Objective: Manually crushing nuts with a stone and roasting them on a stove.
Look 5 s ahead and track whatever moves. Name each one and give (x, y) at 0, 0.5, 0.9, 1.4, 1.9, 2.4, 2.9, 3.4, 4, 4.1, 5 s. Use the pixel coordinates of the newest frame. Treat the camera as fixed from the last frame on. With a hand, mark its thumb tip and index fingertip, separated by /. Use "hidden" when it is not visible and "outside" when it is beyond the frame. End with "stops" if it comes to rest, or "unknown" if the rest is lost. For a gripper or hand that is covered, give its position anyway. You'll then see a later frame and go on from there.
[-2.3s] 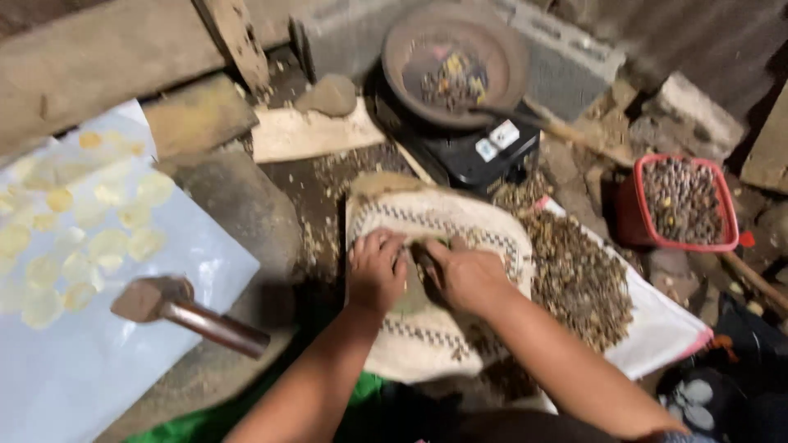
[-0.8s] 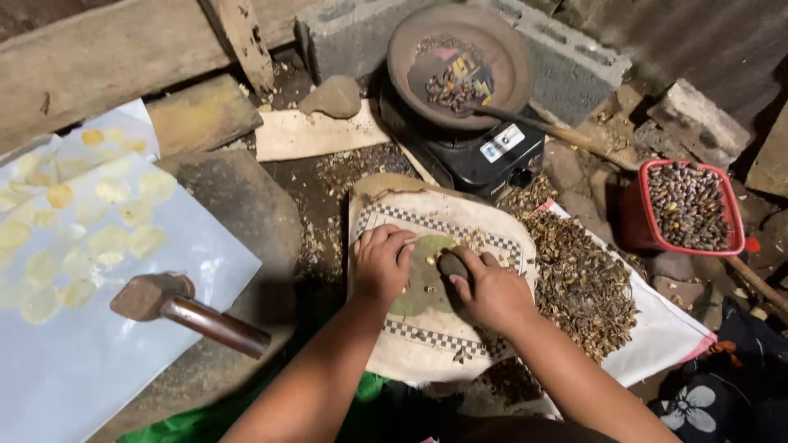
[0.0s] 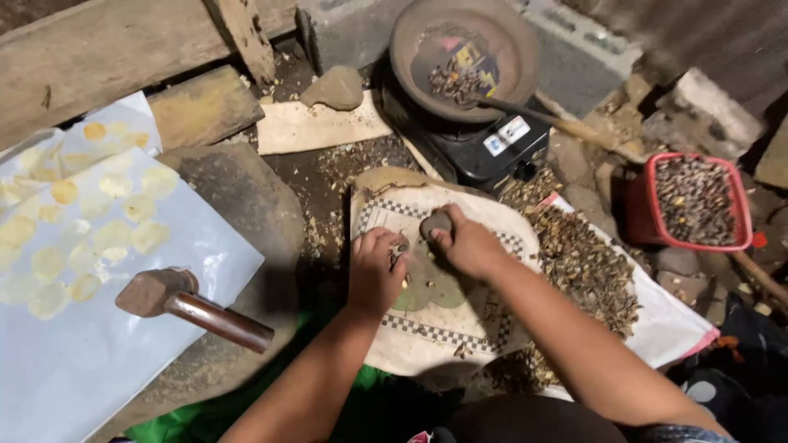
round grey pounding stone: (435, 228) (433, 235) (447, 250) (431, 241) (449, 244) (432, 228) (438, 244) (419, 236) (428, 246) (433, 237) (407, 228)
left hand: (406, 261)/(403, 242) (404, 267)/(402, 249) (416, 259)/(414, 249) (413, 264)/(407, 239) (418, 247)/(412, 235) (399, 250)/(390, 229) (409, 256)/(406, 249) (390, 256)/(385, 232) (402, 252)/(401, 243) (409, 251)/(404, 243) (382, 258)/(388, 226)
right hand: (435, 233)/(446, 213) (432, 248)/(442, 223) (443, 268)/(445, 240) (430, 247)/(434, 225) (446, 254)/(457, 226) (431, 232)/(439, 209) (440, 267)/(444, 243) (421, 238)/(429, 216) (425, 260)/(420, 235) (435, 255)/(440, 228) (416, 250)/(418, 226)

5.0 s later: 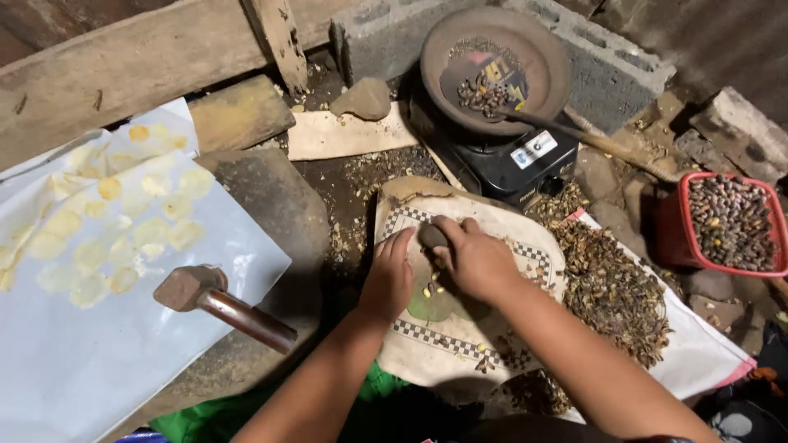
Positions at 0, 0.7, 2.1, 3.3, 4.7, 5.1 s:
round grey pounding stone: (432, 235) (429, 245) (524, 249) stops
left hand: (406, 264)/(413, 232) (426, 288)/(410, 247) (449, 316)/(417, 265) (416, 305)/(418, 279) (418, 271)/(429, 261) (432, 286)/(435, 283)
right hand: (440, 257)/(442, 234) (434, 261)/(432, 232) (498, 265)/(489, 250) (439, 276)/(438, 268) (460, 265)/(460, 255) (469, 248)/(468, 247)

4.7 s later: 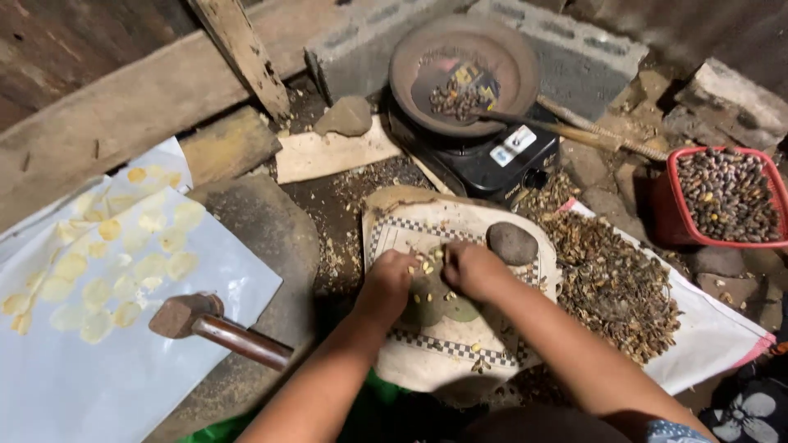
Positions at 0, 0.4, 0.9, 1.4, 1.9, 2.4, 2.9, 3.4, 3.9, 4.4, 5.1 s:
short metal hammer: (215, 329) (215, 329) (215, 329) (215, 329) (215, 329) (215, 329) (215, 329) (228, 316) (175, 349) (62, 332) (91, 357)
handful of pale yellow kernels: (426, 265) (417, 279) (406, 297) (394, 317) (357, 358) (278, 402) (263, 331) (61, 386) hidden hidden hidden
left hand: (405, 275)/(415, 264) (421, 287)/(425, 284) (408, 272)/(418, 281) (393, 291)/(403, 300) (356, 326)/(369, 337) (280, 368)/(290, 374) (247, 302)/(260, 295) (82, 358)/(90, 350) (85, 393)/(89, 376) (79, 370)/(76, 364) (44, 411)/(34, 404)
right hand: (448, 264)/(446, 254) (454, 246)/(454, 245) (448, 211)/(454, 206) (463, 261)/(453, 251) (423, 277)/(424, 261) (428, 253)/(439, 255) (269, 321)/(260, 308) (209, 334)/(233, 305) (161, 358)/(180, 322) (43, 359)/(78, 337) (78, 370)/(99, 339)

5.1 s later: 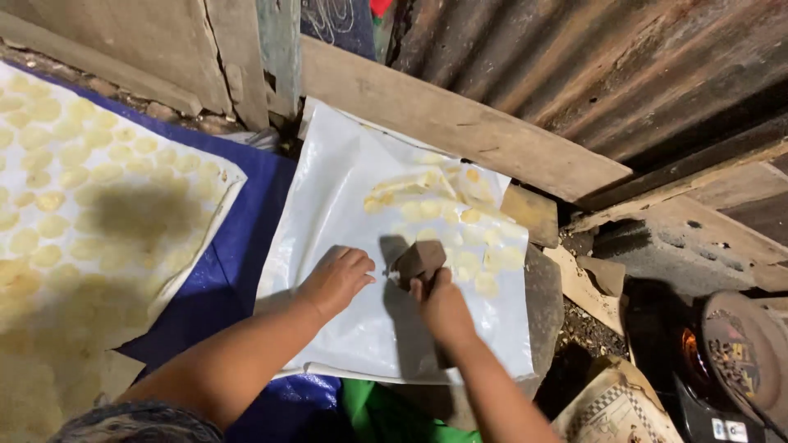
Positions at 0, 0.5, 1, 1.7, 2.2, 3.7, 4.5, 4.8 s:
short metal hammer: (426, 281) (459, 308) (491, 326) (450, 277) (500, 267) (443, 287) (459, 286) (446, 239)
white plastic sheet with flattened chips: (392, 246) (393, 244) (427, 255) (429, 257) (424, 256) stops
left hand: (371, 280)/(372, 270) (379, 259)/(380, 247) (429, 274)/(429, 271) (378, 262)/(386, 245) (419, 293)/(420, 280) (403, 288)/(395, 275) (403, 252)/(399, 251) (386, 259)/(386, 247)
right hand: (417, 281)/(441, 276) (445, 306)/(464, 307) (483, 324)/(506, 327) (435, 276)/(457, 274) (487, 261)/(502, 266) (439, 287)/(459, 286) (451, 285)/(470, 288) (431, 241)/(448, 232)

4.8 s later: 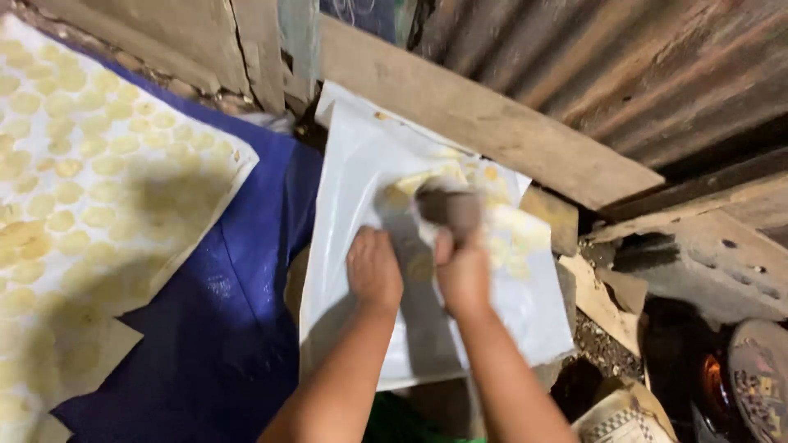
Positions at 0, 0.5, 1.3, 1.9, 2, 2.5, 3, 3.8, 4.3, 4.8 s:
short metal hammer: (452, 225) (428, 236) (430, 231) (472, 341) (478, 346) (447, 309) (452, 317) (477, 304) (448, 295) (482, 324)
left hand: (389, 243)/(390, 231) (385, 247)/(385, 243) (388, 272)/(368, 241) (388, 288)/(394, 278) (410, 295)/(419, 286) (412, 306)/(407, 289) (399, 302)/(401, 293) (386, 287)/(388, 264) (384, 283)/(388, 258) (351, 243)/(348, 211)
right hand: (434, 226)/(455, 218) (418, 240)/(441, 239) (417, 238)/(442, 234) (461, 341)/(489, 337) (466, 345)/(492, 341) (438, 316)/(466, 313) (442, 324)/(467, 318) (452, 312)/(478, 312) (437, 299)/(463, 299) (467, 325)/(491, 330)

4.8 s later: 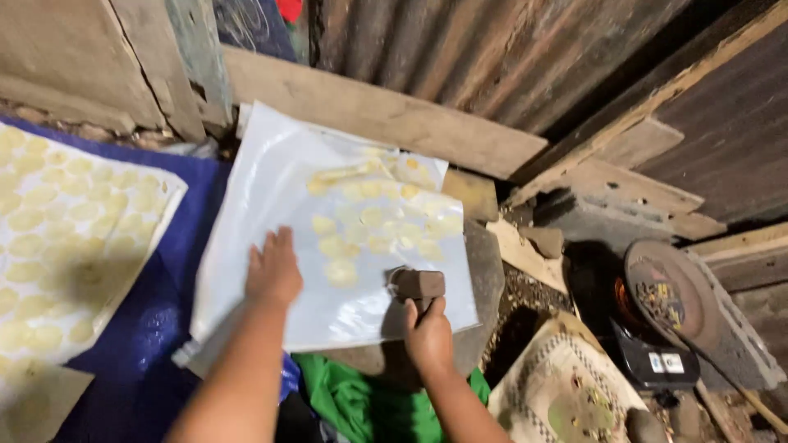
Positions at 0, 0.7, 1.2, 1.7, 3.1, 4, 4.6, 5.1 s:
long wooden-handled ladle: (692, 347) (692, 347) (692, 347) (698, 359) (714, 366) (707, 350) (697, 344) (688, 346)
left hand: (293, 258)/(285, 230) (385, 305)/(379, 265) (550, 410)/(579, 384) (613, 421)/(616, 384) stops
right hand: (407, 304)/(429, 304) (700, 345)/(697, 333) outside (749, 392)/(733, 383) (779, 406)/(763, 397) (759, 388)/(744, 381) (744, 374)/(733, 370) (740, 390)/(724, 377)

